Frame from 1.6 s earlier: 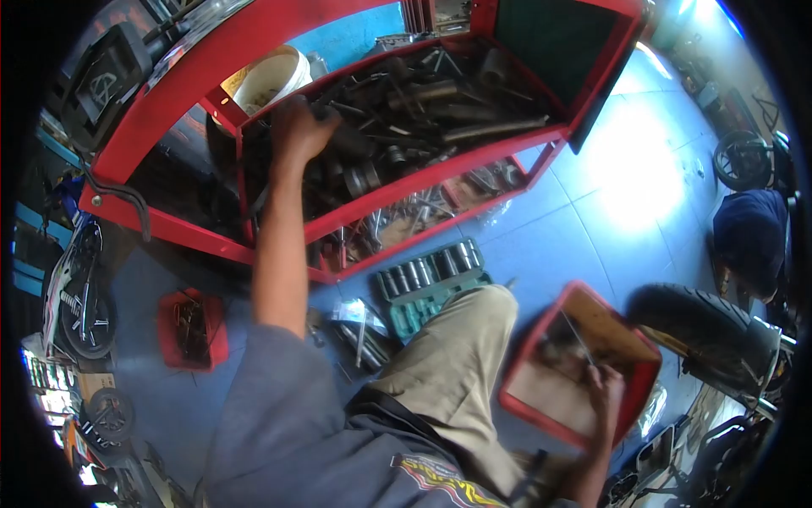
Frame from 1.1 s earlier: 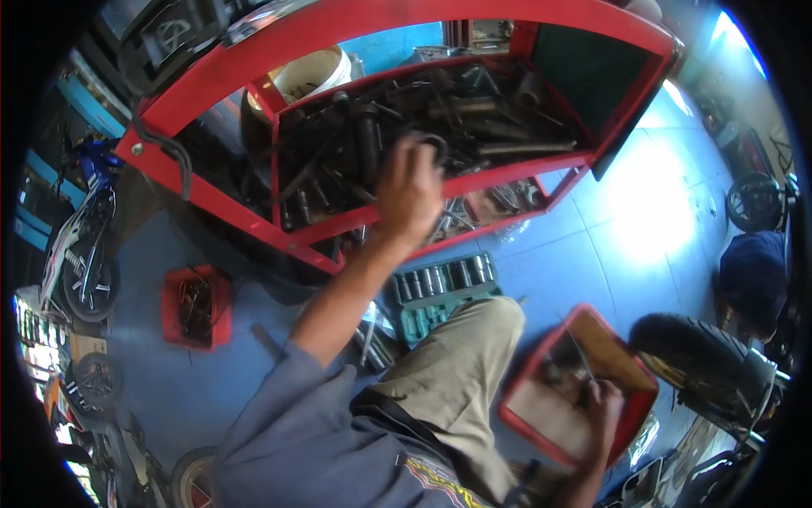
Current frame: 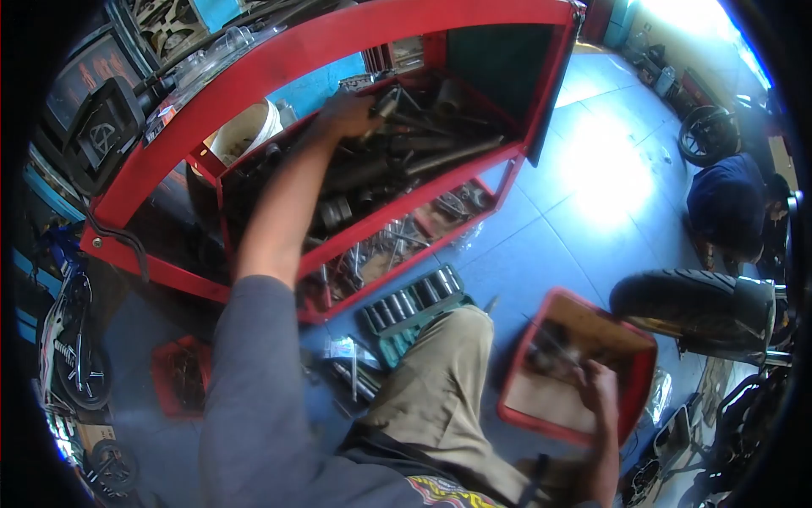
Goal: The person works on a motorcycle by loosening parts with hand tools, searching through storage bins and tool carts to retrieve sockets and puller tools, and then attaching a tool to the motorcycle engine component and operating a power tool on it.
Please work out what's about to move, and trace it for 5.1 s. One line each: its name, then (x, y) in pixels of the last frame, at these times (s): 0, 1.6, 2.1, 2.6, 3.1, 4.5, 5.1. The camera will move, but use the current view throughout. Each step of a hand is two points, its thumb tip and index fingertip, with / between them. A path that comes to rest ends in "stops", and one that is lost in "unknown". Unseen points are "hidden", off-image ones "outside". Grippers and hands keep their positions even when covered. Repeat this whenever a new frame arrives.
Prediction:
long yellow-handled screwdriver: (574, 362) (588, 400) (572, 403) (574, 442) (556, 409) (568, 411) (572, 428)
left hand: (380, 121)/(368, 108) outside/(390, 487) (381, 343)/(376, 349) (436, 437)/(441, 428) (426, 444)/(430, 436) (437, 432)/(443, 426) (481, 408)/(472, 392)
right hand: (578, 369)/(582, 370) (594, 420)/(600, 414) (587, 430)/(592, 420) (574, 454)/(579, 457) (569, 429)/(570, 421) (570, 419)/(576, 420) (583, 430)/(574, 446)

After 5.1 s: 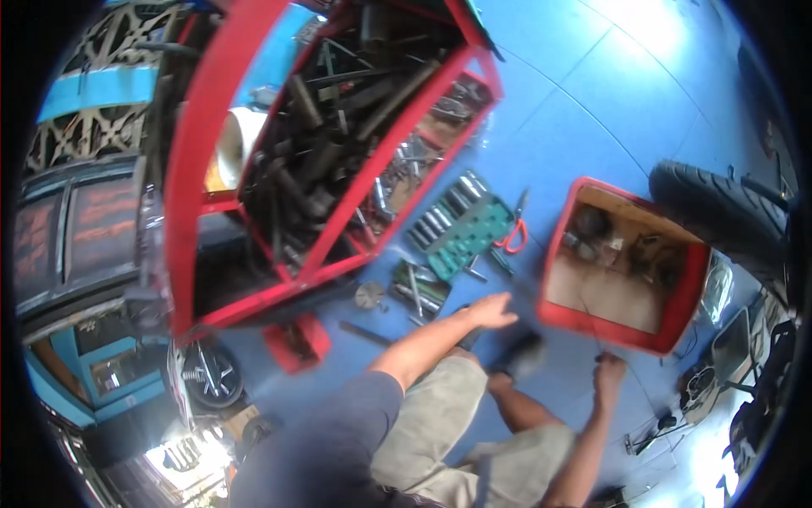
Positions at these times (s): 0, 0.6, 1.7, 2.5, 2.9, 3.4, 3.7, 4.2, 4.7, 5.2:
long yellow-handled screwdriver: (598, 343) hidden outside outside hidden hidden hidden hidden hidden hidden
clear plastic bottle: hidden (147, 174) (147, 174) (137, 178) (91, 195) hidden hidden hidden hidden hidden
left hand: (514, 317)/(508, 299) (404, 408)/(406, 407) (136, 265)/(121, 227) (139, 212)/(143, 211) (97, 230)/(103, 226) unknown
right hand: (608, 348)/(600, 363) (577, 399)/(584, 404) outside outside outside outside outside (210, 495)/(219, 495) (218, 453)/(217, 441) (213, 404)/(217, 404)

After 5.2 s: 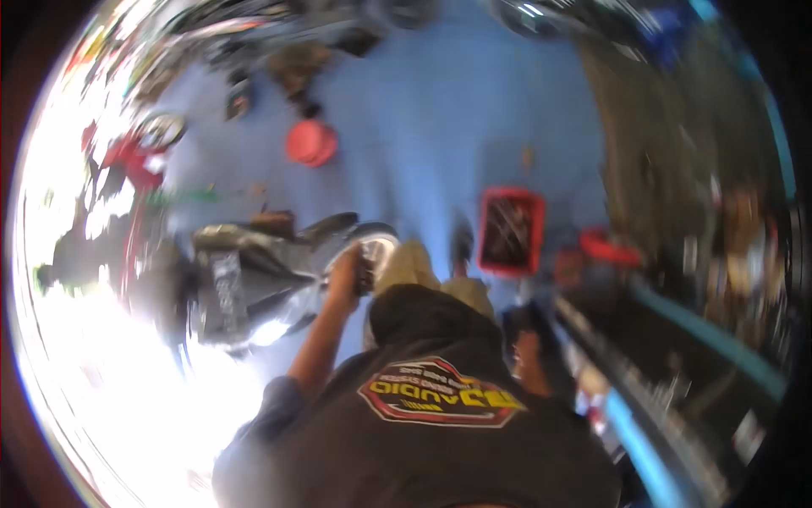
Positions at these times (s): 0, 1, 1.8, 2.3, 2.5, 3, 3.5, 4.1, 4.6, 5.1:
black cylindrical flywheel puller: (362, 273) (213, 136) (180, 107) hidden hidden hidden hidden hidden (261, 69) (261, 69)
left hand: (354, 245)/(367, 255) (198, 129)/(211, 132) (180, 102)/(180, 113) (161, 102)/(168, 104) (177, 103)/(184, 104) (264, 77)/(269, 74) (276, 71)/(278, 65) (274, 73)/(275, 67) (263, 49)/(265, 46) (257, 43)/(259, 43)
right hand: (523, 331)/(519, 336) (389, 65)/(392, 68) (227, 68)/(233, 66) (178, 84)/(183, 84) (198, 93)/(204, 96) (258, 72)/(261, 68) (255, 58)/(258, 54) (256, 53)/(258, 49) (260, 52)/(261, 49) (254, 60)/(259, 58)

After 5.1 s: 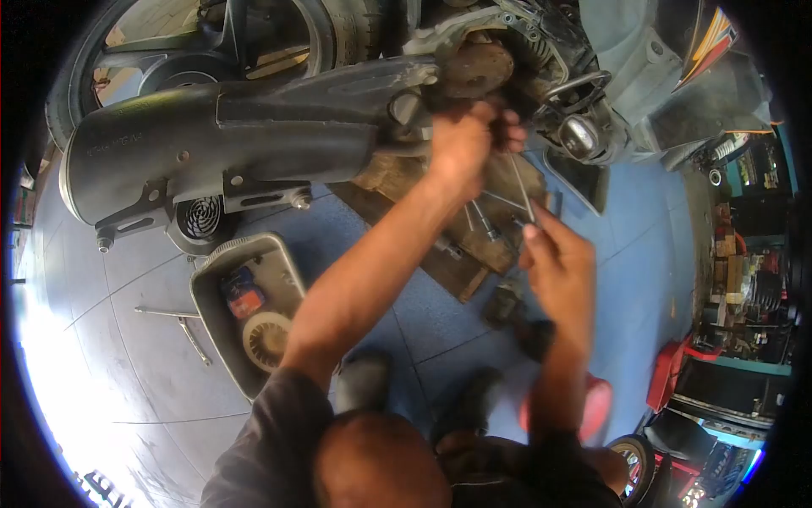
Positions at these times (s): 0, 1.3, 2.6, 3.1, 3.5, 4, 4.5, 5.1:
long yellow-handled screwdriver: (527, 203) (542, 195) (532, 220) (534, 210) (517, 218) stops
left hand: (494, 105)/(504, 108) (500, 103)/(508, 103) (488, 109)/(499, 111) (493, 103)/(508, 105) (488, 100)/(495, 101) (486, 107)/(494, 110) (483, 95)/(491, 99) (480, 101)/(490, 100)
right hand: (527, 237)/(520, 215) (556, 249)/(567, 226) (536, 257)/(545, 232) (542, 259)/(530, 243) (531, 266)/(533, 246) (513, 268)/(520, 246) (535, 265)/(518, 247) (524, 263)/(505, 248)

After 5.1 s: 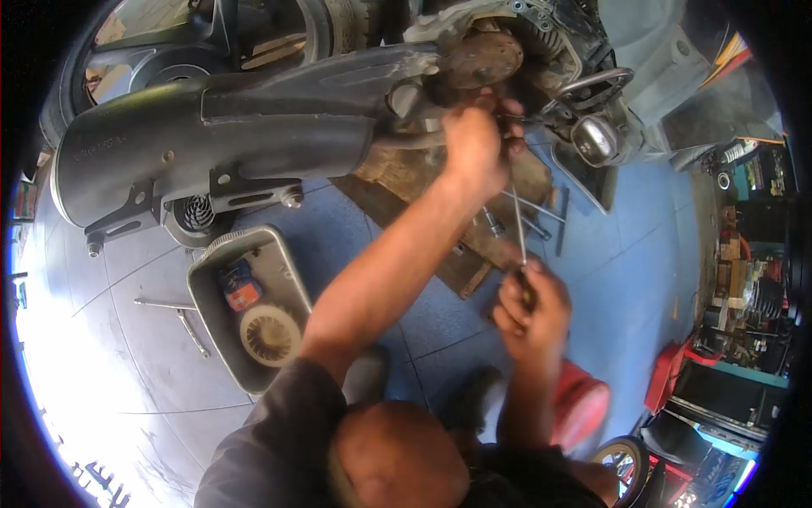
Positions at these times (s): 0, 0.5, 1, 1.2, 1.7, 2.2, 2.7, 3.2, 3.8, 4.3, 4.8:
long yellow-handled screwdriver: (519, 218) (532, 214) (522, 215) (517, 214) (537, 209) (538, 200) (540, 194) (505, 240) hidden hidden hidden
black cylindrical flywheel puller: (453, 246) (453, 246) (453, 246) (453, 246) (453, 246) (453, 246) (453, 246) (453, 246) (471, 223) (522, 99) (514, 77)
left hand: (486, 93)/(497, 92) (489, 82)/(502, 83) (488, 97)/(497, 94) (487, 97)/(495, 92) (478, 85)/(483, 82) (483, 79)/(491, 79) (491, 94)/(498, 89) (278, 280)/(269, 278) (387, 250)/(381, 247) (489, 90)/(495, 96) (478, 81)/(493, 87)
right hand: (527, 268)/(508, 251) (544, 263)/(551, 237) (516, 259)/(533, 234) (511, 272)/(501, 250) (537, 247)/(547, 228) (540, 244)/(551, 227) (554, 270)/(563, 257) (521, 257)/(530, 248) (455, 222)/(471, 221) (512, 94)/(509, 104) (482, 101)/(509, 103)

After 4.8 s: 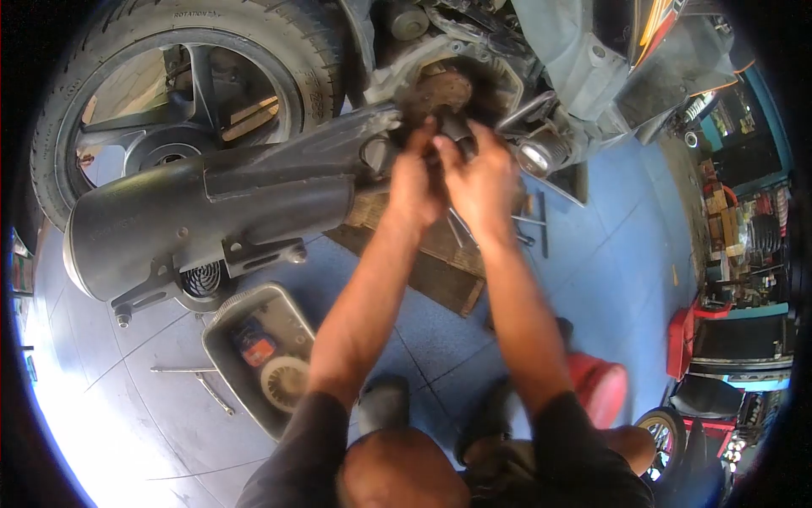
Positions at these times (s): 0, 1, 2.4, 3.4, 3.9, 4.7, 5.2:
right hand: (441, 140)/(465, 134) (443, 141)/(466, 141) (443, 141)/(467, 123) (451, 155)/(472, 127) (434, 142)/(459, 133) (454, 148)/(467, 125) (449, 147)/(470, 136)

